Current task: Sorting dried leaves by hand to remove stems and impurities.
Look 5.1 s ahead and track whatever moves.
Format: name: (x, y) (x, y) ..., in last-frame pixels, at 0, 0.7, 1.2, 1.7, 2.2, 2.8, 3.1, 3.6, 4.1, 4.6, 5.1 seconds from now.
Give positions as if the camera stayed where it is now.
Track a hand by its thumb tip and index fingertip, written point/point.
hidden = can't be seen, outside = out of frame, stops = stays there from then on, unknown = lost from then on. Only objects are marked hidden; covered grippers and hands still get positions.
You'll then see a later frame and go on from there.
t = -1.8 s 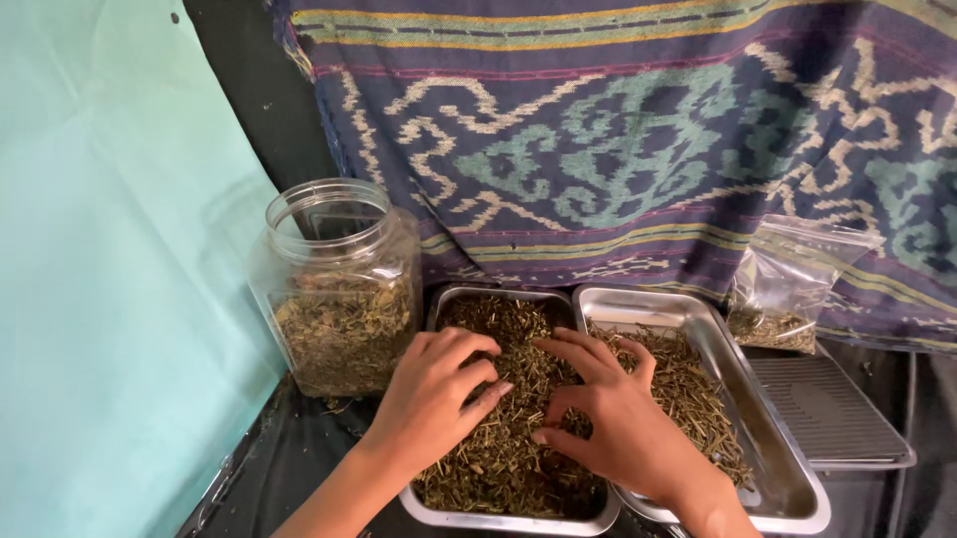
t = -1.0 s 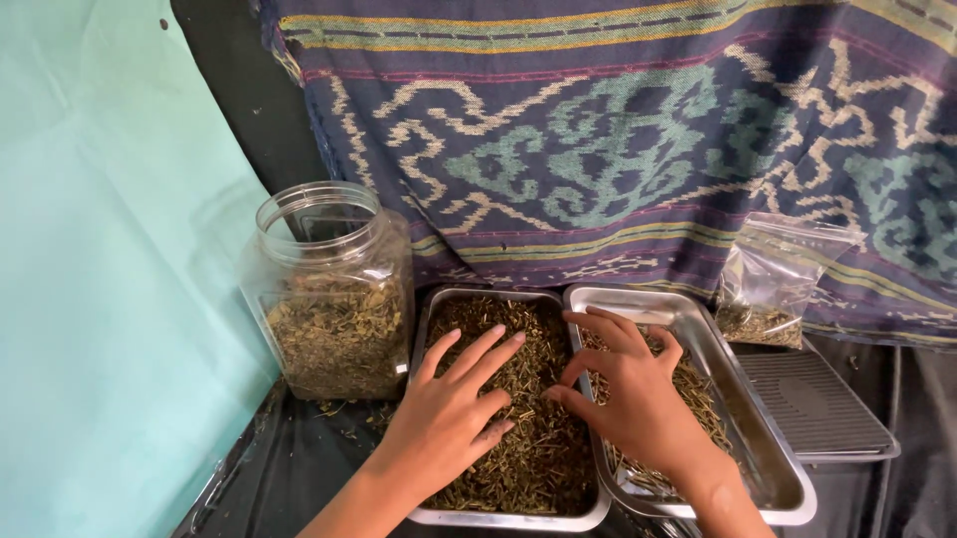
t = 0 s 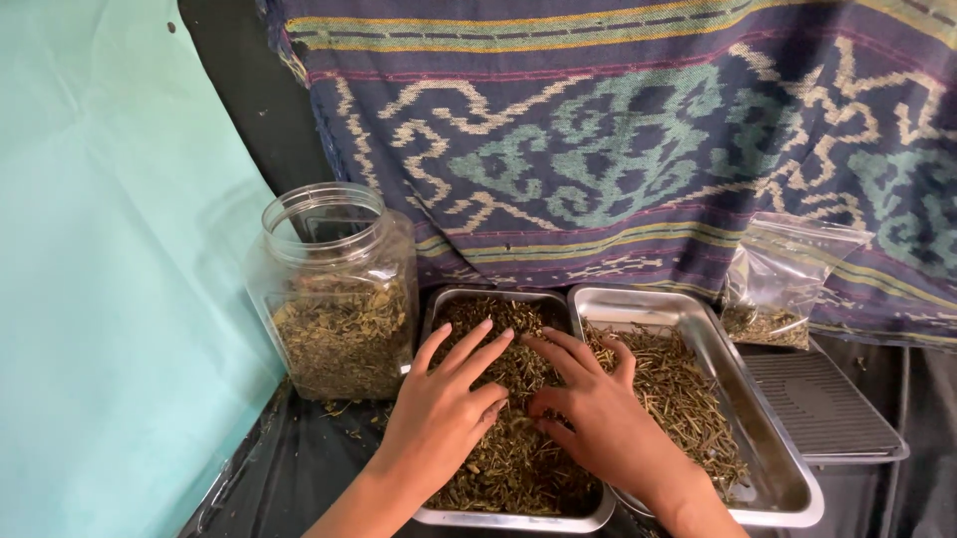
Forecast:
left hand: (499, 404)/(499, 404) (507, 409)/(505, 407) (509, 410)/(499, 412) (507, 414)/(502, 417) (497, 397)/(492, 395) (497, 396)/(490, 397) (507, 402)/(510, 391) (510, 407)/(507, 407) (498, 397)/(498, 398) (502, 402)/(500, 401) (495, 393)/(493, 385)
right hand: (540, 429)/(537, 424) (596, 369)/(598, 373) (532, 428)/(533, 420) (582, 384)/(576, 375) (595, 371)/(592, 357) (537, 407)/(535, 401) (531, 408)/(534, 401) (526, 422)/(527, 402) (572, 385)/(576, 376) (536, 418)/(529, 403) (549, 404)/(550, 394)

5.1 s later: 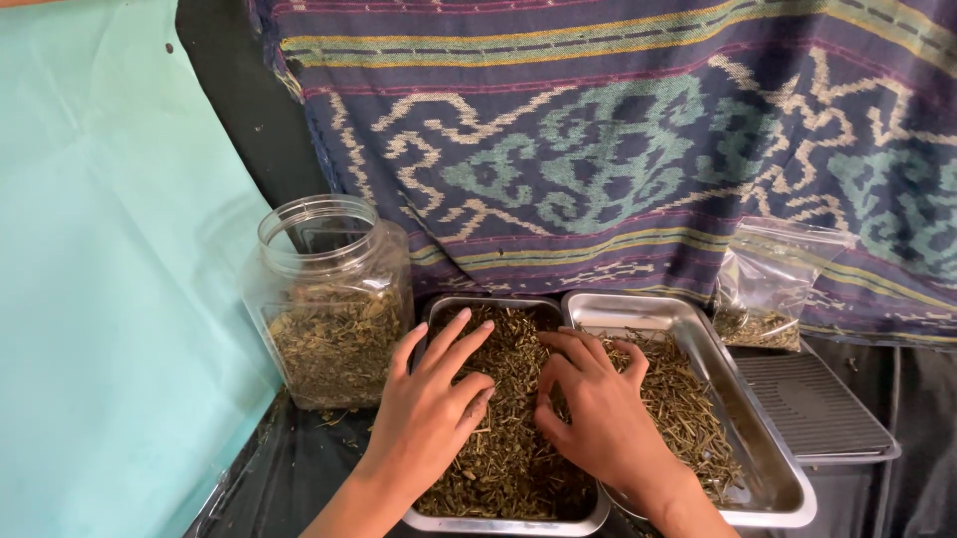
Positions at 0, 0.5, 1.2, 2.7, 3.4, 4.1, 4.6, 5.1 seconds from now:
left hand: (489, 397)/(487, 390) (487, 398)/(487, 393) (490, 399)/(487, 399) (498, 402)/(499, 389) (489, 390)/(458, 391) (475, 377)/(479, 346) (485, 384)/(480, 345) (486, 378)/(486, 336)
right hand: (543, 408)/(544, 398) (568, 386)/(565, 380) (547, 378)/(537, 332) (531, 396)/(522, 391) (597, 370)/(596, 370) (520, 321)/(515, 322) (471, 330)/(490, 330) (510, 362)/(505, 357)

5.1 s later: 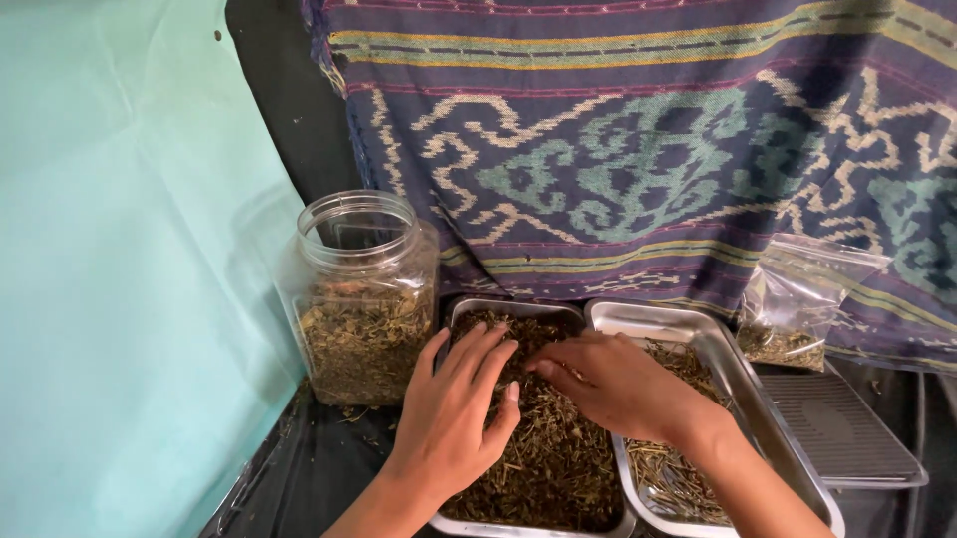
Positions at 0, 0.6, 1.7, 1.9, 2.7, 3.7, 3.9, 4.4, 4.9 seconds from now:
left hand: (516, 385)/(517, 342) (520, 386)/(517, 349) (536, 407)/(540, 396) (525, 404)/(529, 393) (529, 404)/(530, 399) (526, 413)/(521, 415) (523, 412)/(523, 411) (511, 397)/(513, 398) (537, 454)/(523, 434)
right hand: (539, 369)/(531, 363) (571, 396)/(562, 390) (552, 410)/(551, 405) (616, 375)/(620, 364) (555, 420)/(551, 412) (642, 390)/(633, 388) (623, 398)/(618, 385) (584, 409)/(582, 403) (581, 407)/(581, 401)

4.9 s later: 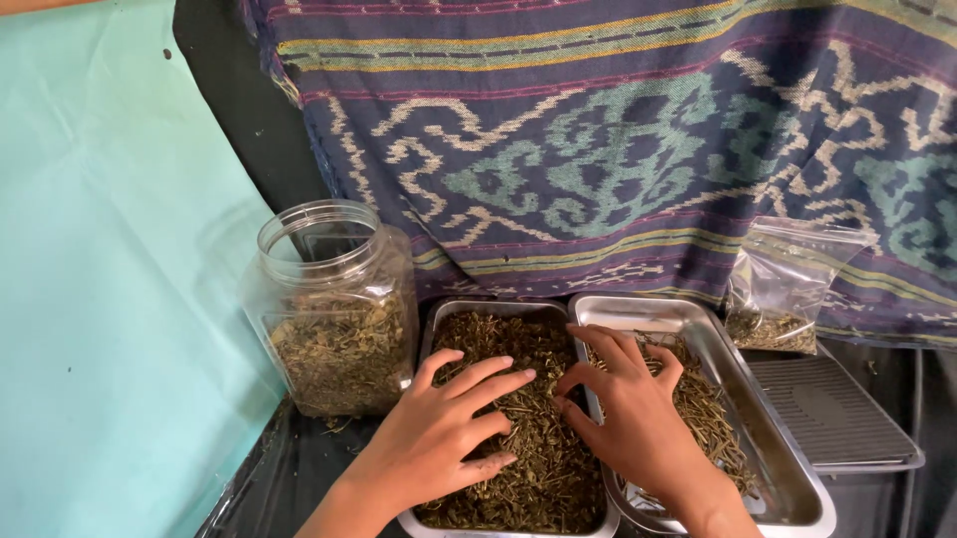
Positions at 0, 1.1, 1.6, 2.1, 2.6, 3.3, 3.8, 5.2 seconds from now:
left hand: (513, 457)/(500, 438) (496, 412)/(492, 410) (505, 420)/(511, 395) (511, 418)/(519, 390) (528, 432)/(535, 419) (310, 223)/(313, 226) (439, 387)/(439, 358) (261, 199)/(267, 203)
right hand: (560, 406)/(560, 400) (631, 377)/(635, 380) (556, 401)/(547, 389) (533, 409)/(528, 408) (525, 431)/(526, 435) (540, 395)/(537, 387) stops

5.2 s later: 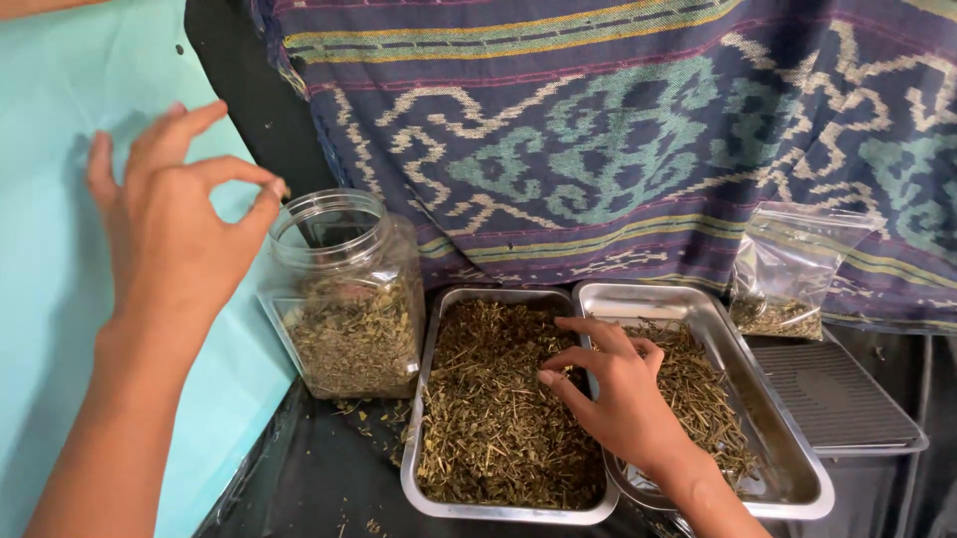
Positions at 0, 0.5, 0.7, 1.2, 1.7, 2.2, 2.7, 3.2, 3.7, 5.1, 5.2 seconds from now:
left hand: (270, 189)/(276, 192) (435, 407)/(432, 395) (432, 470)/(432, 435) (419, 459)/(424, 450) (426, 354)/(416, 346) (331, 224)/(326, 257) (483, 373)/(483, 357) (505, 453)/(481, 397) (491, 408)/(499, 363) (473, 369)/(479, 338) (472, 369)/(482, 339)
right hand: (545, 380)/(542, 377) (544, 384)/(541, 378) (543, 383)/(537, 381) (542, 384)/(538, 381) (541, 385)/(538, 382) (539, 390)/(539, 384) (539, 396)/(541, 379) (526, 465)/(537, 372) (560, 419)/(534, 383) (472, 343)/(466, 338) (470, 344)/(461, 341)

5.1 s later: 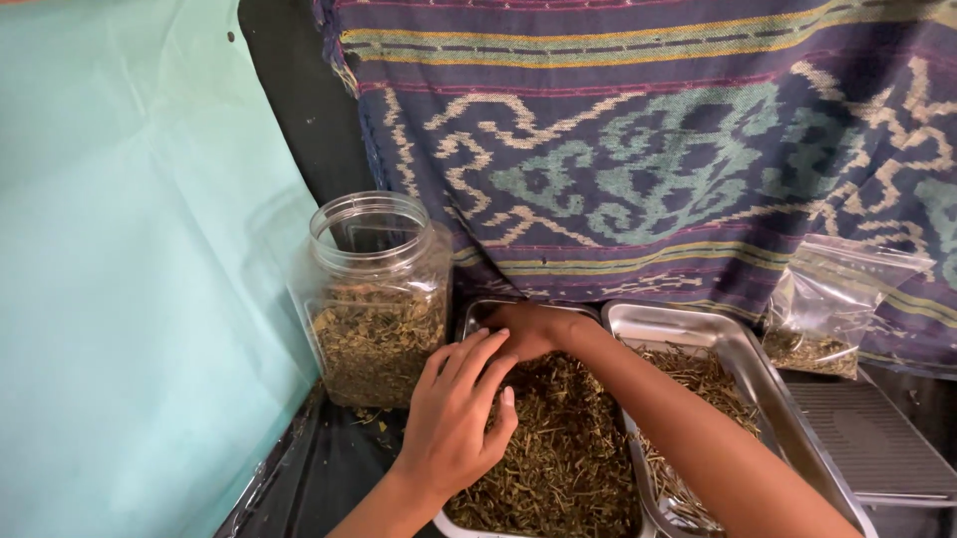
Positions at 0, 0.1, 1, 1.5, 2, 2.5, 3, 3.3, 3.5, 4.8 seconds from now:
left hand: (511, 388)/(516, 355) (509, 389)/(520, 357) (549, 450)/(533, 386) (538, 413)/(535, 378) (535, 414)/(537, 398) (559, 445)/(533, 377) (525, 509)/(487, 385) (520, 463)/(491, 370) (536, 458)/(518, 345) (546, 385)/(553, 377)
right hand: (498, 358)/(490, 351) (498, 359)/(487, 355) (572, 447)/(570, 392) (559, 433)/(570, 400) (601, 392)/(593, 385) (698, 379)/(697, 382) (580, 529)/(567, 365) (565, 482)/(562, 349) (573, 463)/(569, 331) (563, 405)/(562, 396)

